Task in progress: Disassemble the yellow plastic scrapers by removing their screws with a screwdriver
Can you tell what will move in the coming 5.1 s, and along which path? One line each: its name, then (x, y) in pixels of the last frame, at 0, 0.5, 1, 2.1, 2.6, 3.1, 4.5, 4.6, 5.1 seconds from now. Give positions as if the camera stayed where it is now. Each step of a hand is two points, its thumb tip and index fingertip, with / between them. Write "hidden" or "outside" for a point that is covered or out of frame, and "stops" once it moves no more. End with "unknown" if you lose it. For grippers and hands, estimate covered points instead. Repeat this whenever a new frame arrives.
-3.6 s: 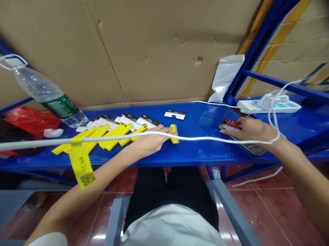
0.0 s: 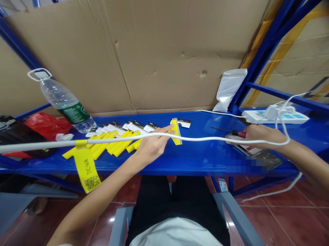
red and black screwdriver: (236, 133) (236, 132) (204, 119) (188, 132) (188, 128) (187, 126) (200, 115) (200, 115) (199, 118)
left hand: (165, 136)/(176, 133) (165, 137)/(176, 133) (170, 137)/(180, 133) (173, 136)/(178, 131) (172, 134)/(175, 131) (171, 133)/(174, 129) (172, 139)/(176, 138) stops
right hand: (228, 140)/(248, 144) (225, 136)/(247, 143) (190, 126)/(193, 124) (180, 132)/(184, 137) (181, 135)/(182, 136) (179, 135)/(181, 134) (198, 112)/(200, 99) (198, 112)/(200, 98) (194, 124)/(200, 95)

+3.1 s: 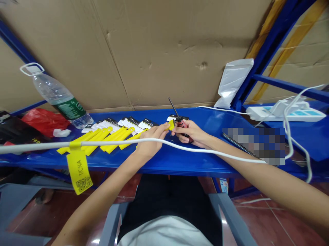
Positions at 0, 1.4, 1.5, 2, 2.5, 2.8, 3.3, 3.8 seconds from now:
red and black screwdriver: (181, 123) (195, 111) (195, 111) (192, 114) (195, 111) (207, 101) (199, 110) (190, 120)
yellow plastic scraper: (169, 127) (170, 134) (170, 135) (170, 136) (170, 134) (161, 126) (157, 128) (161, 120)
yellow clamp plate with blade: (172, 125) (175, 133) (175, 133) (175, 134) (174, 132) (168, 121) (172, 123) (173, 121)
left hand: (165, 130)/(169, 126) (167, 137)/(172, 136) (168, 137)/(172, 136) (166, 137)/(171, 136) (168, 136)/(172, 135) (165, 125)/(166, 122) (170, 124)/(171, 127) (170, 114)/(174, 111)
right hand: (171, 133)/(174, 132) (191, 108)/(196, 93) (192, 108)/(196, 93) (187, 121)/(195, 88) (188, 114)/(199, 88) (209, 80)/(213, 85) (196, 96)/(194, 100) (180, 111)/(183, 112)

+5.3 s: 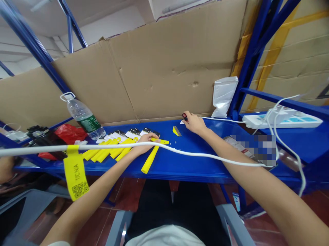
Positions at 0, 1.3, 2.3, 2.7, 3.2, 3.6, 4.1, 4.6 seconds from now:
red and black screwdriver: (185, 118) (177, 128) (177, 128) (182, 125) (177, 121) (174, 110) (186, 118) (184, 118)
yellow plastic scraper: (152, 154) (136, 145) stops
yellow plastic scraper: (125, 152) (130, 138) (156, 126) (154, 124) (151, 122) (147, 127) (158, 133) (158, 134)
black and white card sleeve: (184, 122) (192, 123) (192, 123) (181, 124) (170, 124) (164, 124) (158, 124) (158, 124)
black and white card sleeve: (149, 133) (138, 131) (161, 114) (158, 113) (154, 110) (145, 112) (164, 117) (165, 119)
left hand: (161, 141)/(158, 139) (134, 136)/(131, 132) (162, 118)/(161, 122) (159, 117)/(160, 121) (157, 114)/(158, 118) (151, 111)/(156, 116) (166, 117)/(166, 122) (166, 118)/(164, 118)
right hand: (184, 121)/(184, 117) (174, 131)/(176, 129) (174, 134)/(176, 130) (180, 130)/(180, 126) (176, 127)/(175, 123) (161, 110)/(167, 110) (173, 114)/(179, 113) (172, 115)/(176, 115)

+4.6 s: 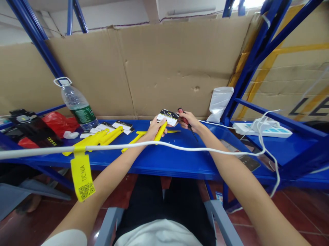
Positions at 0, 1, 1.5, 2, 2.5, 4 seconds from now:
red and black screwdriver: (185, 119) (194, 115) (201, 114) (200, 107) (192, 110) (187, 119)
yellow plastic scraper: (161, 131) (175, 115) (185, 102) (178, 105) (180, 120) (182, 135)
black and white card sleeve: (168, 118) (167, 122) (156, 114) (155, 120) stops
crumpled white tissue: (71, 135) (71, 135) (71, 135) hidden hidden (164, 201)
left hand: (169, 117)/(165, 117) (162, 116)/(157, 122) (156, 110)/(152, 111) (94, 115)/(92, 117) unknown
right hand: (175, 114)/(177, 115) (184, 105)/(189, 107) (198, 103)/(200, 105) (192, 95)/(194, 100) (181, 100)/(187, 103) (175, 118)/(180, 119)

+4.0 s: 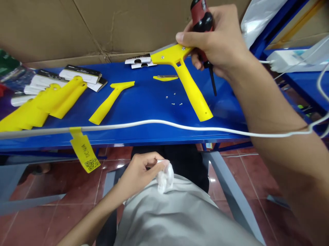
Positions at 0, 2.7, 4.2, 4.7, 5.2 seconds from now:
red and black screwdriver: (205, 38) (210, 40) (224, 26) (220, 20) (217, 19)
yellow plastic scraper: (189, 82) (186, 81) (149, 84) (153, 94) (153, 94)
crumpled white tissue: (165, 177) outside outside stops
left hand: (170, 161)/(168, 166) outside (159, 58)/(163, 58) (164, 68)/(172, 68) (164, 71)/(171, 69)
right hand: (176, 40)/(187, 41) (180, 27)/(194, 35) outside/(233, 16) outside/(230, 5) outside/(225, 10)

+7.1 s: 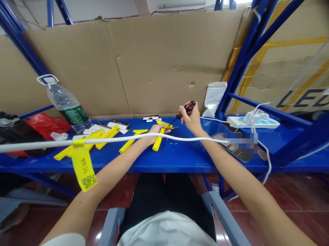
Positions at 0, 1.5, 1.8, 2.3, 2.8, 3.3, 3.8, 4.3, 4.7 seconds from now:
right hand: (180, 107)/(186, 108) (179, 108)/(187, 107) (182, 109)/(189, 107) (182, 108)/(189, 106) (182, 107)/(187, 107) (184, 108)/(191, 101) (184, 108)/(190, 103) stops

